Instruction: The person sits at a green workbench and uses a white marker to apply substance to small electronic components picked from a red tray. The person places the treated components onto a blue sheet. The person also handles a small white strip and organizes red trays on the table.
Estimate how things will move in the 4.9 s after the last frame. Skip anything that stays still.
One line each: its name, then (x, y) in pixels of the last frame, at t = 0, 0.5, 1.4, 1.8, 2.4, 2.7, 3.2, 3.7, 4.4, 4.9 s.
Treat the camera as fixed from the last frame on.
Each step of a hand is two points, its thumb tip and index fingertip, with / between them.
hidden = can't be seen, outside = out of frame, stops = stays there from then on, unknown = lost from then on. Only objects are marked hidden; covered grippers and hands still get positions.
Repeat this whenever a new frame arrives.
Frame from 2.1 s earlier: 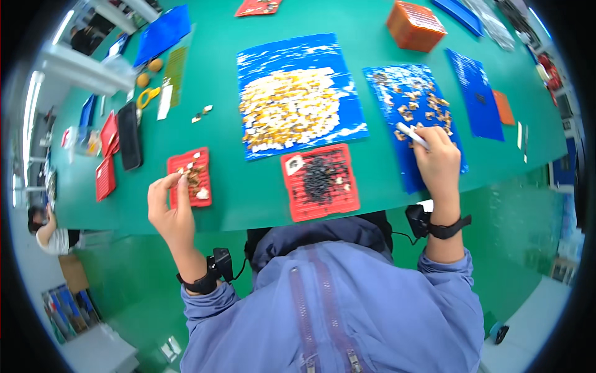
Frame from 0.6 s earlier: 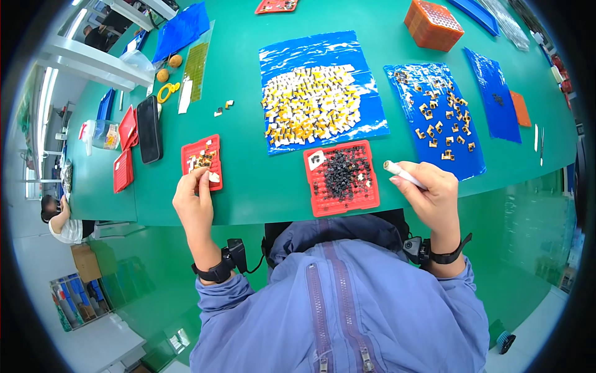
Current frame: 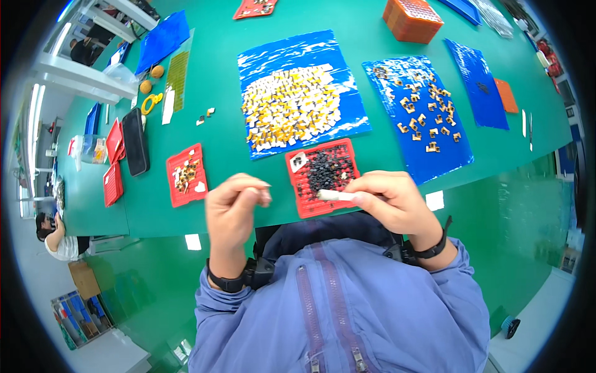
white marker: (352, 197) (353, 192) (348, 196) (355, 184) (338, 189) (333, 190) (352, 200) (369, 207) (444, 157) (406, 168)
small gold and black component: (264, 192) (322, 192) (323, 196) (323, 190) (320, 194) (319, 196) (317, 199) (377, 172) (429, 148) (432, 149)
left hand: (251, 189)/(261, 185) (308, 190)/(307, 189) (310, 189)/(312, 192) (306, 187)/(308, 189) (321, 206)/(318, 199) (324, 208)/(319, 200) (305, 203)/(305, 201) (308, 199)/(308, 186) (185, 167)/(182, 167) (183, 168)/(179, 166)
right hand: (353, 196)/(350, 193) (352, 194)/(351, 192) (350, 192)/(351, 197) (352, 194)/(361, 184) (329, 197)/(336, 206) (326, 200)/(332, 208) (341, 195)/(333, 186) (367, 192)/(364, 184) (442, 155)/(444, 152) (399, 166)/(400, 161)

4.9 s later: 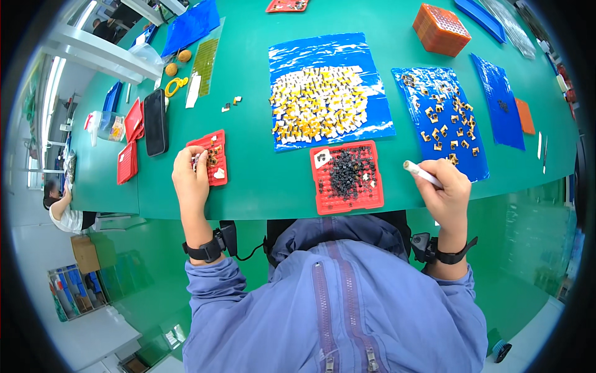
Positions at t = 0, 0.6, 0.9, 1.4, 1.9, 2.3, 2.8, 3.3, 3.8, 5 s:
white marker: (426, 175) (404, 181) (397, 184) (346, 195) (353, 194) (355, 198) (366, 198) (371, 196) (371, 194) (366, 193)
small gold and black component: hidden hidden hidden (294, 182) (318, 185) (324, 191) (338, 197) (337, 199) (336, 193) hidden
left hand: (203, 152)/(199, 150) (207, 146)/(205, 143) (198, 145)/(198, 141) (279, 176)/(289, 169) (308, 182)/(317, 173) (316, 189)/(314, 179) (331, 191)/(331, 188) (333, 190)/(330, 190) (332, 187)/(330, 187) (339, 186)/(338, 182)
right hand: (419, 174)/(421, 168) (397, 178)/(399, 174) (391, 183)/(392, 176) (349, 196)/(343, 198) (358, 191)/(358, 202) (363, 194)/(366, 205) (371, 197)/(373, 203) (367, 203)/(373, 202) (368, 193)/(369, 197) (356, 196)/(351, 181)

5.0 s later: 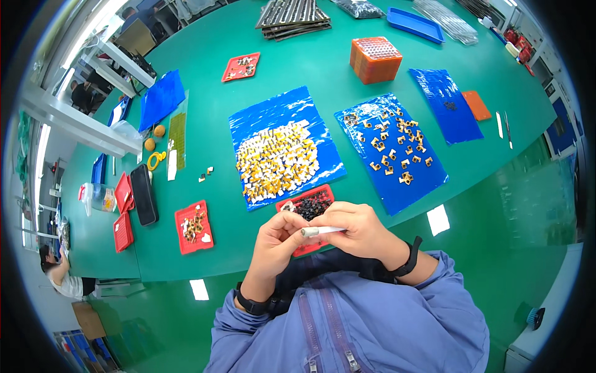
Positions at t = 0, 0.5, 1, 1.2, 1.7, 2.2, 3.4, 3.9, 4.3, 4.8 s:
white marker: (328, 230) (391, 193) (433, 175) (422, 176) (369, 221) (325, 233) (330, 224) (335, 216) (328, 224) (397, 185)
left hand: (304, 230)/(303, 226) (229, 218)/(223, 212) (194, 219)/(192, 219) (186, 219)/(186, 220) (236, 231)/(242, 229) (292, 230)/(294, 229) (293, 220)/(295, 223) (294, 223)/(296, 223) (309, 232)/(304, 215) (184, 214)/(181, 211)
right hand: (320, 235)/(312, 223) (382, 193)/(378, 183) (432, 177)/(432, 167) (425, 180)/(424, 172) (367, 224)/(364, 217) (330, 233)/(331, 234) (329, 223)/(329, 227) (331, 227)/(332, 216) (333, 221)/(328, 212) (401, 185)/(399, 177)

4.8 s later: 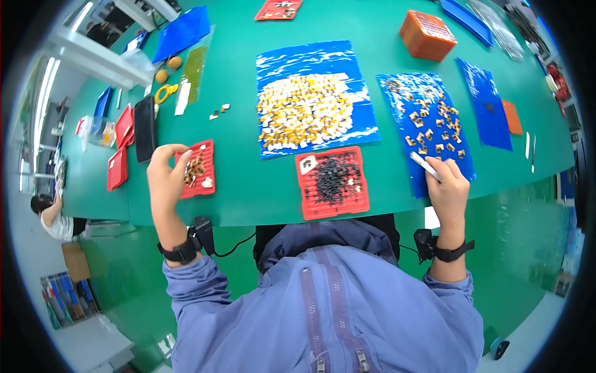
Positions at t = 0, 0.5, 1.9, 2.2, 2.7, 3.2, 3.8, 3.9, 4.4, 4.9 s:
white marker: (426, 167) (431, 171) (339, 205) (346, 204) (348, 202) (344, 197) (364, 182) (367, 179) (353, 239) (358, 242)
small gold and black component: hidden (203, 147) (307, 204) (314, 203) (316, 199) (314, 195) (316, 196) (321, 197) (326, 221) (334, 222)
left hand: (188, 152)/(184, 149) (203, 148)/(198, 149) (301, 199)/(302, 197) (309, 199)/(308, 197) (314, 192)/(310, 194) (310, 186)/(309, 190) (313, 191)/(308, 189) (316, 199)/(312, 196) (321, 223)/(322, 217) (331, 224)/(332, 215)
right hand: (430, 168)/(431, 160) (428, 168)/(432, 164) (344, 206)/(344, 208) (350, 207)/(350, 205) (350, 208)/(354, 205) (348, 197)/(356, 203) (355, 191)/(361, 180) (355, 193)/(356, 182) (340, 226)/(346, 220) (353, 220)/(354, 215)

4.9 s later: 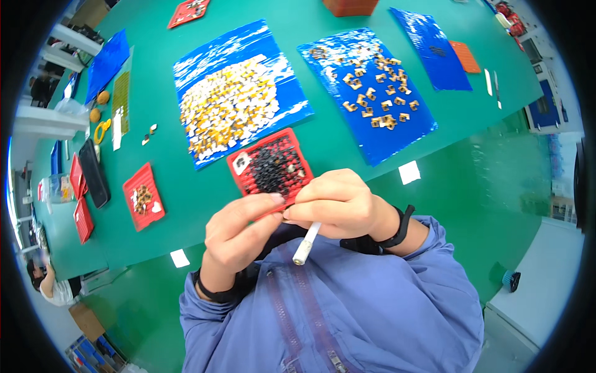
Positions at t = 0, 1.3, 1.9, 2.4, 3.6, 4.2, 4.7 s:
white marker: (311, 235) (401, 126) (300, 173) (293, 183) (270, 205) (295, 194) (292, 192)
small gold and black component: (283, 217) (379, 123) hidden hidden hidden hidden hidden
small gold and black component: hidden (139, 206) (145, 192) (144, 189) (239, 210) (255, 207) (258, 201)
left hand: (279, 221)/(275, 213) (149, 195)/(144, 194) (144, 192)/(142, 186) (142, 193)/(140, 186) (216, 220)/(227, 210) (247, 202)/(247, 200) (249, 198)/(249, 197)
right hand: (300, 212)/(296, 208) (392, 124)/(391, 116) (303, 180)/(298, 172) (295, 191)/(291, 181) (275, 203)/(273, 205) (292, 197)/(295, 192) (296, 185)/(296, 190)

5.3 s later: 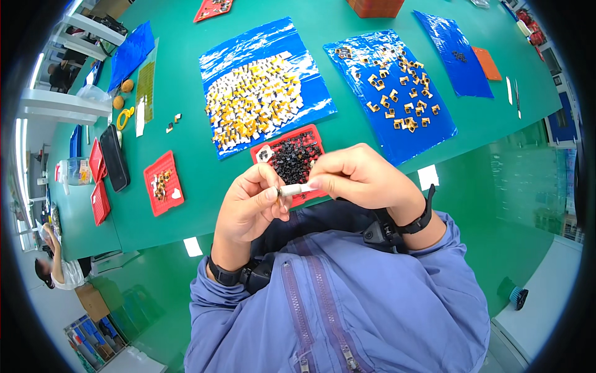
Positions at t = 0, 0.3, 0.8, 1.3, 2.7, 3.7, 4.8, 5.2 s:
white marker: (308, 187) (318, 179) (314, 220) (317, 234) (426, 129) (316, 188) (307, 178) (315, 169)
small gold and black component: (278, 192) (281, 191) (293, 204) (301, 208) hidden hidden hidden hidden
small gold and black component: hidden hidden hidden hidden (155, 184) (276, 198) (278, 180) (278, 174)
left hand: (269, 187)/(270, 187) (270, 185)/(271, 183) (286, 204)/(280, 201) (290, 220)/(290, 210) (154, 186)/(154, 179) (268, 193)/(268, 191) (264, 175)/(263, 177) (267, 169)/(268, 170)
right hand: (313, 186)/(313, 185) (317, 189)/(317, 180) (311, 208)/(307, 203) (318, 214)/(306, 205) (423, 128)/(424, 121) (313, 195)/(314, 189) (307, 178)/(307, 177) (313, 179)/(316, 172)

